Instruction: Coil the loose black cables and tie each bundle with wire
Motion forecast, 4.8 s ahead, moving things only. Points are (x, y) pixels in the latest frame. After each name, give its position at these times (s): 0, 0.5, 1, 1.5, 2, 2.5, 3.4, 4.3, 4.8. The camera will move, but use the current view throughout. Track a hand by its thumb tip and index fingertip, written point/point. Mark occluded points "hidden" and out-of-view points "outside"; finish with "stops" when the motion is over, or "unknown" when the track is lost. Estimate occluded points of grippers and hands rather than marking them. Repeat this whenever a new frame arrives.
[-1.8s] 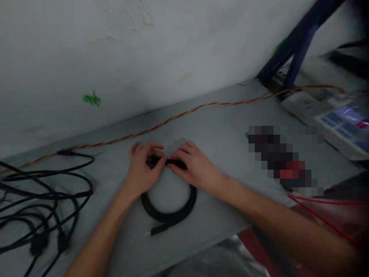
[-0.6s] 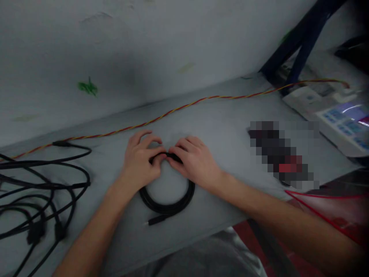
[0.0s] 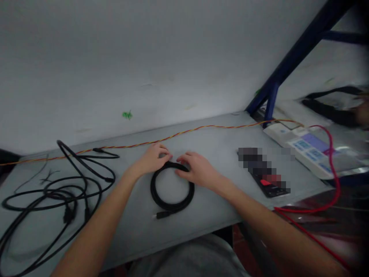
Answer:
tightly coiled black cable: (172, 187) (172, 188) (172, 187) (172, 186) (172, 185) (172, 186) (172, 187) (188, 175) (207, 145)
left hand: (171, 155)/(172, 158) (165, 218)/(169, 204) (172, 214)/(177, 205) (172, 210)/(180, 209) (171, 214)/(179, 209) (171, 215)/(178, 209) (170, 214)/(170, 207) (164, 182)/(162, 169) (156, 203)/(159, 191)
right hand: (178, 171)/(177, 164) (189, 208)/(182, 206) (179, 215)/(175, 209) (179, 208)/(176, 209) (179, 206)/(177, 208) (188, 215)/(177, 210) (178, 214)/(172, 206) (195, 207)/(185, 196) (210, 162)/(199, 157)

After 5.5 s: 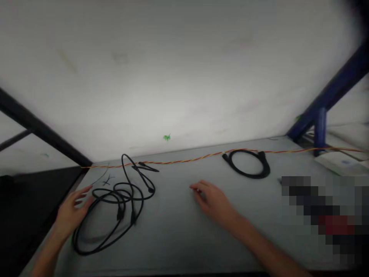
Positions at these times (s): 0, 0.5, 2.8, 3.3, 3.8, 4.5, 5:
long black HDMI cable: (122, 196) (120, 194) (161, 169) (161, 163) (214, 211) (211, 209) (205, 214)
left hand: (96, 194)/(92, 189) (94, 185)/(93, 180) (84, 171)/(73, 168) unknown
right hand: (196, 191)/(189, 188) (155, 167)/(155, 169) (226, 155)/(221, 160) (229, 166)/(224, 166) unknown

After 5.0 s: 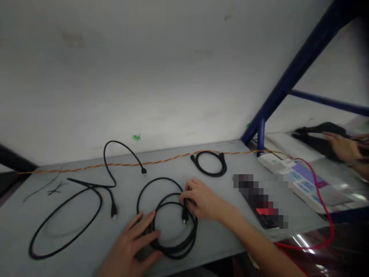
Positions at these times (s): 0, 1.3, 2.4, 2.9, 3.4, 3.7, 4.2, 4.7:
long black HDMI cable: (168, 219) (171, 212) (170, 207) (171, 207) (177, 209) (180, 213) (180, 211) (175, 212)
left hand: (155, 250)/(162, 232) (163, 234)/(181, 207) (164, 194)/(170, 188) (162, 191)/(166, 184) (160, 192)/(164, 180) (167, 211)/(172, 186) (166, 204)/(171, 188) (162, 194)/(159, 196)
right hand: (190, 201)/(180, 202) (169, 172)/(165, 170) (178, 162)/(177, 163) (195, 191)/(195, 193) (197, 194)/(195, 193) (194, 194)/(189, 193) (186, 193)/(179, 193) (207, 197)/(197, 188)

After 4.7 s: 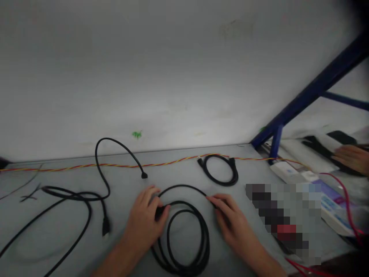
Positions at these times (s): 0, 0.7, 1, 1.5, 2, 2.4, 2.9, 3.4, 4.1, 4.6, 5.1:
long black HDMI cable: (182, 230) (183, 233) (182, 232) (185, 234) (183, 235) (184, 233) (184, 216) (183, 238) (179, 233) (178, 229) (179, 228)
left hand: (165, 205)/(162, 208) (160, 202)/(156, 206) (158, 205)/(156, 205) (163, 210)/(166, 210) (145, 260)/(162, 243) (143, 238)/(170, 227) (189, 248)/(187, 248) outside/(190, 244) (171, 270)/(173, 252) (167, 264)/(173, 244) (156, 251)/(156, 221)
right hand: (219, 212)/(207, 200) (220, 244)/(209, 220) (210, 255)/(200, 232) (211, 252)/(205, 231) (206, 249)/(195, 231) (204, 219)/(185, 213) (193, 219)/(186, 217) (213, 255)/(202, 246) (199, 262)/(193, 246) (198, 237)/(192, 222) (217, 249)/(197, 238)

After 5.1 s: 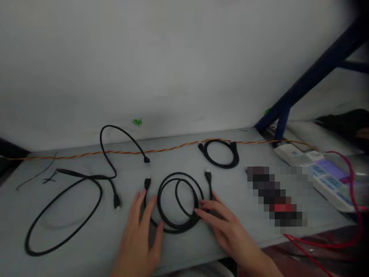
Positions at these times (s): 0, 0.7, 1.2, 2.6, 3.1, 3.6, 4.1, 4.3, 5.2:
long black HDMI cable: (179, 203) (177, 205) (178, 206) (180, 206) (180, 208) (182, 210) (183, 210) (183, 209) (180, 205)
left hand: (159, 222)/(157, 197) (158, 223)/(162, 217) (157, 223)/(165, 211) (160, 217)/(166, 200) (164, 220)/(168, 215) (170, 223)/(169, 215) (169, 220)/(170, 213) (169, 210)/(168, 191) (166, 192)/(170, 172)
right hand: (213, 221)/(194, 211) (195, 219)/(190, 212) (195, 218)/(185, 210) (193, 215)/(183, 184) (191, 209)/(193, 176) (209, 215)/(205, 196) (210, 221)/(202, 198) (210, 218)/(201, 197) (195, 195)/(187, 183)

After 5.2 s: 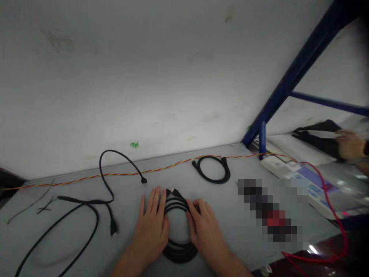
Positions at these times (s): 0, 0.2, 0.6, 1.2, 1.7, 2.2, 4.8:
long black HDMI cable: (179, 227) (178, 214) (179, 214) (180, 210) (183, 210) (187, 211) (187, 210)
left hand: (164, 213)/(168, 192) (169, 206)/(170, 185) (162, 215)/(174, 193) (165, 220)/(163, 197) (168, 219)/(173, 207) (184, 234)/(181, 221) (172, 215)/(176, 198)
right hand: (193, 214)/(184, 202) (191, 204)/(181, 193) (188, 197)/(179, 190) (189, 195)/(178, 187) (187, 193)/(178, 186) (188, 191)/(180, 183) (33, 195)/(27, 179)

